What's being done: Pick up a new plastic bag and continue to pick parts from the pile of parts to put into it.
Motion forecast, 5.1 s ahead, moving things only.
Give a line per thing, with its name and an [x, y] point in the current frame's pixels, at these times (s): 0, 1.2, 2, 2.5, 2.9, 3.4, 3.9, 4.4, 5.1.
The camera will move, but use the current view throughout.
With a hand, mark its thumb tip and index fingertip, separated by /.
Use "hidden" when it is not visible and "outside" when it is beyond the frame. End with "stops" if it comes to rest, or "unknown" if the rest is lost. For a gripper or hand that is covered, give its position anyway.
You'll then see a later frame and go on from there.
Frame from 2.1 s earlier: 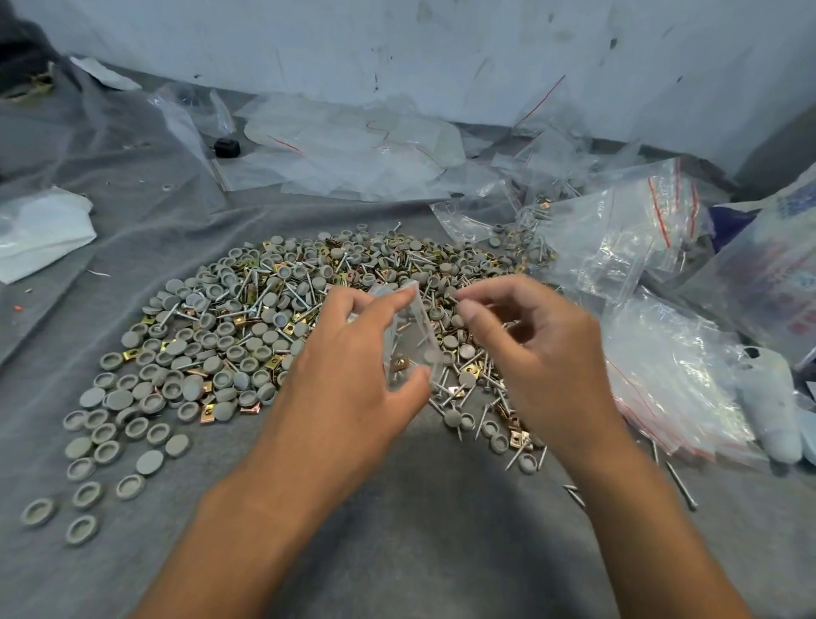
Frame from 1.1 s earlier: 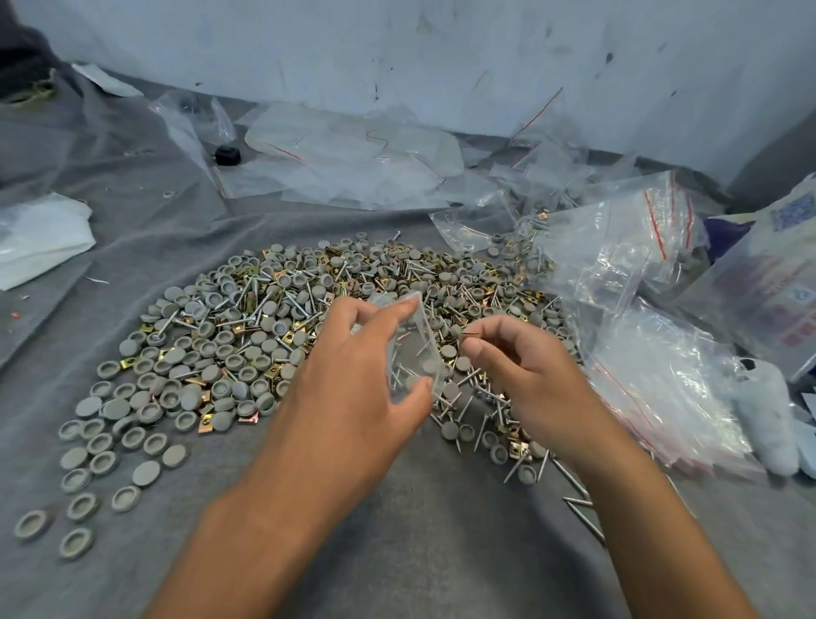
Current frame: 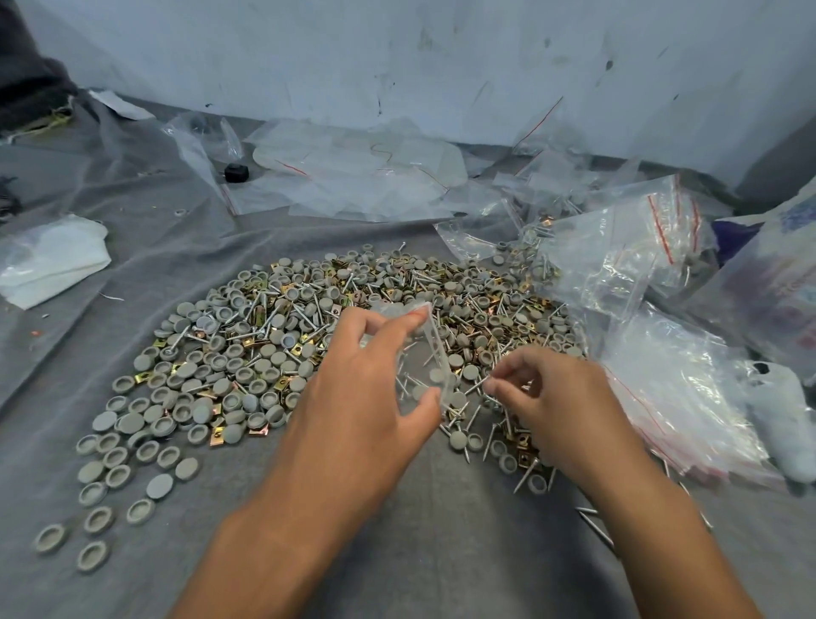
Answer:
clear zip bag with red seal: [418, 357] [412, 364] [415, 360] [413, 361] [413, 360] [413, 359] [407, 358] [413, 360] [442, 382]
left hand: [450, 396]/[436, 298] [448, 394]/[434, 301] [449, 394]/[432, 293] [448, 398]/[430, 303] [440, 394]/[424, 300] [439, 395]/[420, 296] [434, 391]/[417, 295] [445, 398]/[425, 298] [424, 376]/[460, 323]
right hand: [480, 379]/[491, 380] [429, 363]/[423, 340] [460, 414]/[464, 413] [432, 374]/[430, 364] [456, 387]/[459, 379] [444, 417]/[443, 402] [419, 429]/[431, 419] [479, 326]/[475, 308] [488, 321]/[475, 296]

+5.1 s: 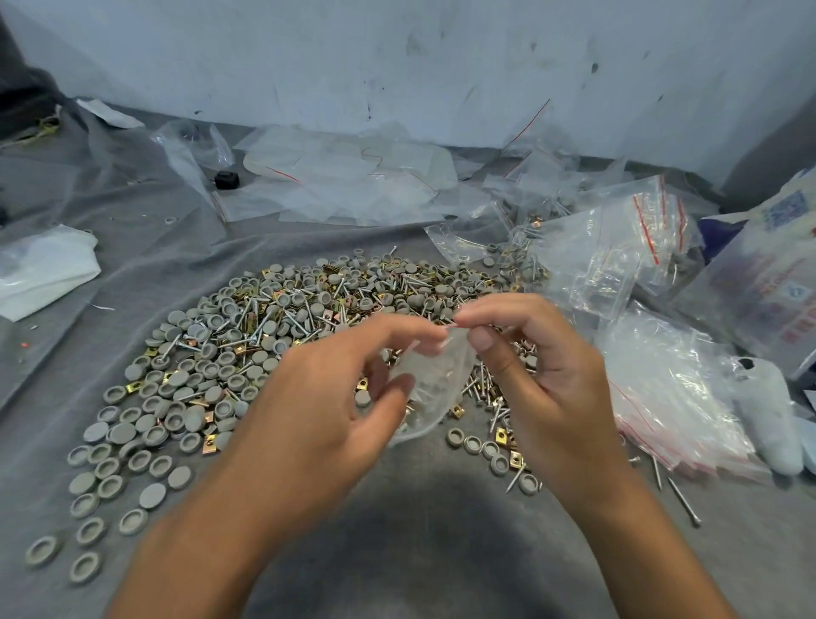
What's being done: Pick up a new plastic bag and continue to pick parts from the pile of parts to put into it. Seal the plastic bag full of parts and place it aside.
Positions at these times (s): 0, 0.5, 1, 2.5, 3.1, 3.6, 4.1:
clear zip bag with red seal: [428, 385] [409, 406] [407, 404] [436, 386] [423, 397] [426, 380] [426, 397]
left hand: [412, 380]/[445, 327] [429, 357]/[400, 315] [426, 348]/[388, 302] [410, 337]/[354, 315] [402, 342]/[350, 315] [379, 329]/[320, 311] [415, 341]/[367, 324]
right hand: [472, 325]/[459, 300] [455, 334]/[466, 309] [445, 342]/[439, 339] [474, 347]/[465, 336] [457, 347]/[481, 315] [463, 345]/[498, 292] [438, 355]/[459, 311]

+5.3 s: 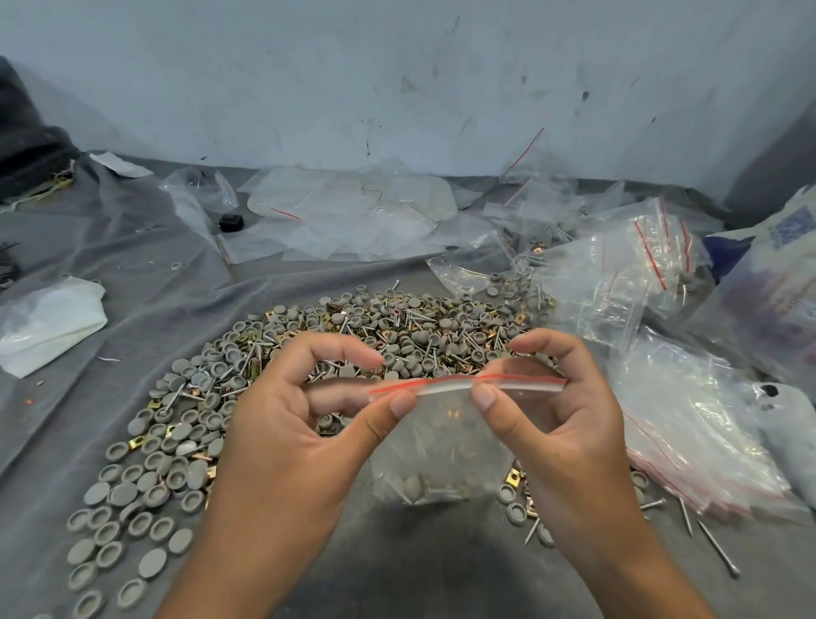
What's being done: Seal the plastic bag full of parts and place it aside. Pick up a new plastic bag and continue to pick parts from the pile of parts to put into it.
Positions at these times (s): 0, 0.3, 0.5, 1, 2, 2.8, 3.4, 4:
clear zip bag with red seal: [444, 440] [443, 436] [478, 349] [600, 274] stops
clear zip bag with red seal: hidden hidden hidden [685, 423] [451, 353] [393, 369] [339, 348] [332, 366]
left hand: [426, 411]/[382, 370] [399, 378]/[375, 332] [321, 333]/[326, 314] [334, 328]/[343, 309] [441, 393]/[431, 370] [319, 404]/[354, 368] [274, 382]/[332, 360] [338, 396]/[320, 352]
right hand: [471, 392]/[510, 352] [470, 389]/[500, 369] [516, 262]/[534, 268] [625, 377]/[651, 372] [425, 363]/[439, 349] [362, 394]/[386, 369] [356, 404]/[360, 385] [396, 375]/[393, 382]

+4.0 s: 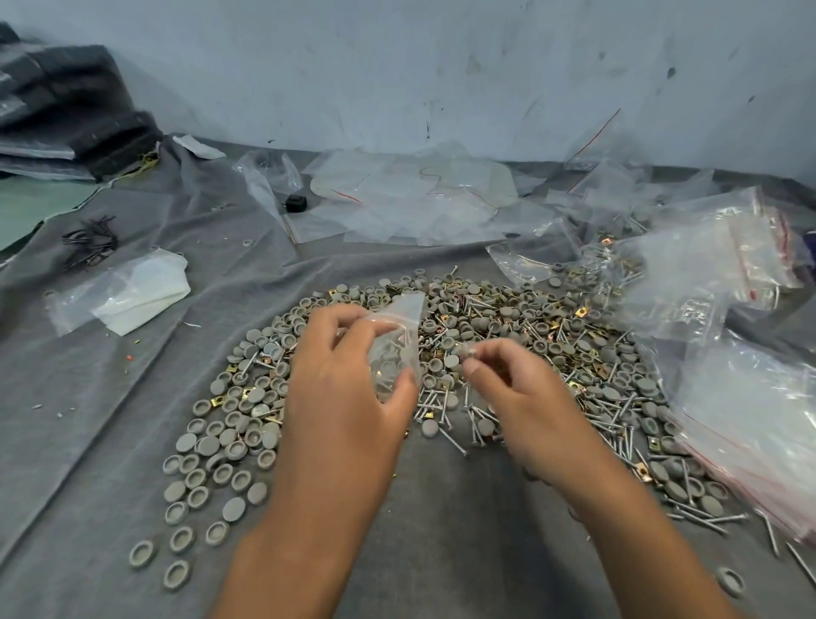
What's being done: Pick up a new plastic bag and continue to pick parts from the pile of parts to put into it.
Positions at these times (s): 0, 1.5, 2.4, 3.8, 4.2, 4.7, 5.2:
clear zip bag with red seal: [395, 345] [398, 347] [415, 366] [419, 365] [381, 339] [416, 373] [427, 386]
long silver screw: [453, 440] [453, 440] [453, 440] [453, 440] [447, 430] [436, 405] [418, 364]
left hand: [409, 373]/[394, 329] [426, 362]/[414, 313] [445, 387]/[434, 330] [451, 383]/[438, 328] [404, 348]/[404, 323] [452, 390]/[439, 340] [466, 395]/[456, 351]
right hand: [462, 357]/[460, 364] [479, 424]/[476, 415] [469, 412]/[478, 403] [468, 365]/[469, 358] [455, 426]/[448, 430] [446, 396]/[463, 408] [427, 378]/[440, 377]

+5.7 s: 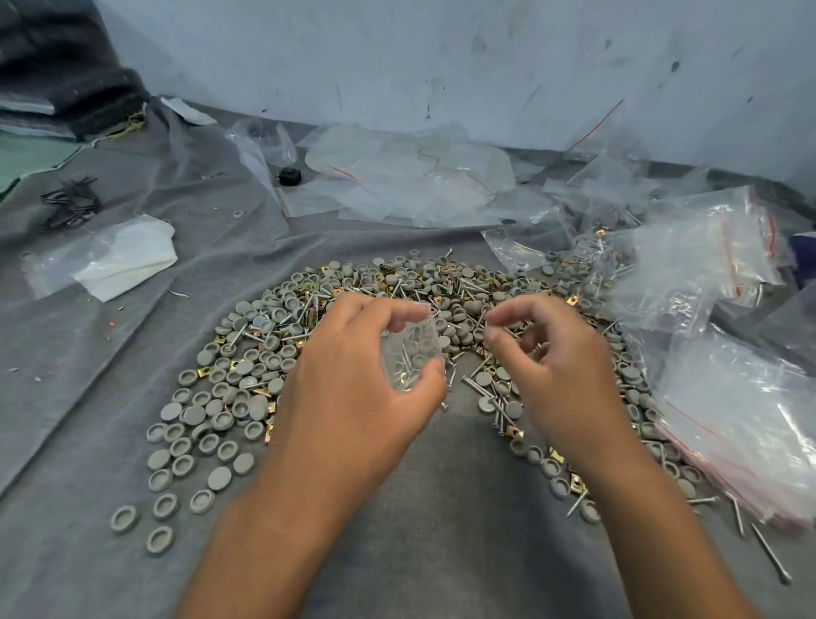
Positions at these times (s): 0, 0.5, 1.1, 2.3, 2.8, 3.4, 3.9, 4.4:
clear zip bag with red seal: [411, 352] [410, 348] [413, 351] [430, 359] [434, 361] [433, 372] [431, 364] [430, 364]
round grey plastic cap: hidden hidden hidden [521, 383] [505, 394] [441, 350] hidden hidden
left hand: [447, 363]/[438, 311] [448, 363]/[437, 311] [449, 365]/[439, 316] [467, 379]/[459, 321] [469, 379]/[464, 322] [478, 378]/[463, 339] [465, 378]/[459, 320] [465, 379]/[458, 321]
right hand: [482, 328]/[485, 324] [486, 367]/[477, 372] [473, 410]/[469, 381] [509, 397]/[503, 372] [494, 384]/[490, 374] [442, 363]/[442, 349] [519, 344]/[514, 330] [507, 370]/[502, 362]

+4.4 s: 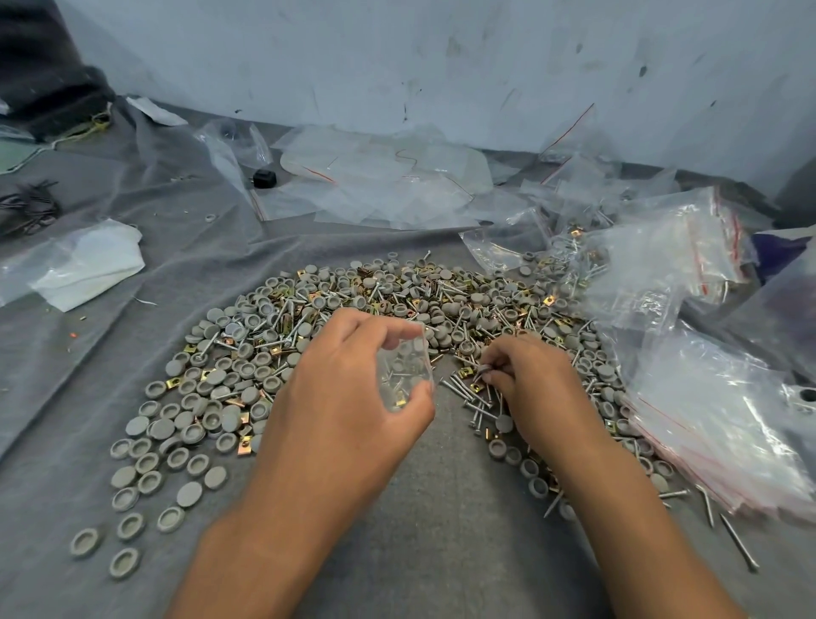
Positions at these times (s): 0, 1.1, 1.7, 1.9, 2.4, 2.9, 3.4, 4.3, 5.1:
clear zip bag with red seal: [404, 370] [405, 373] [286, 311] [257, 303] [212, 312] [272, 356] [341, 406] [221, 335] [260, 342]
left hand: [440, 384]/[432, 326] [439, 382]/[429, 335] [296, 307]/[294, 261] [265, 309]/[270, 256] [229, 321]/[232, 265] [286, 371]/[298, 323] [372, 415]/[375, 356] [230, 344]/[249, 290] [274, 357]/[292, 303]
right hand: [486, 372]/[480, 364] [409, 354]/[427, 334] [428, 359]/[424, 349] [406, 348]/[400, 340] [389, 392]/[389, 384] [377, 391]/[362, 384] [353, 376]/[357, 374] [323, 406]/[330, 389] [361, 398]/[361, 402]

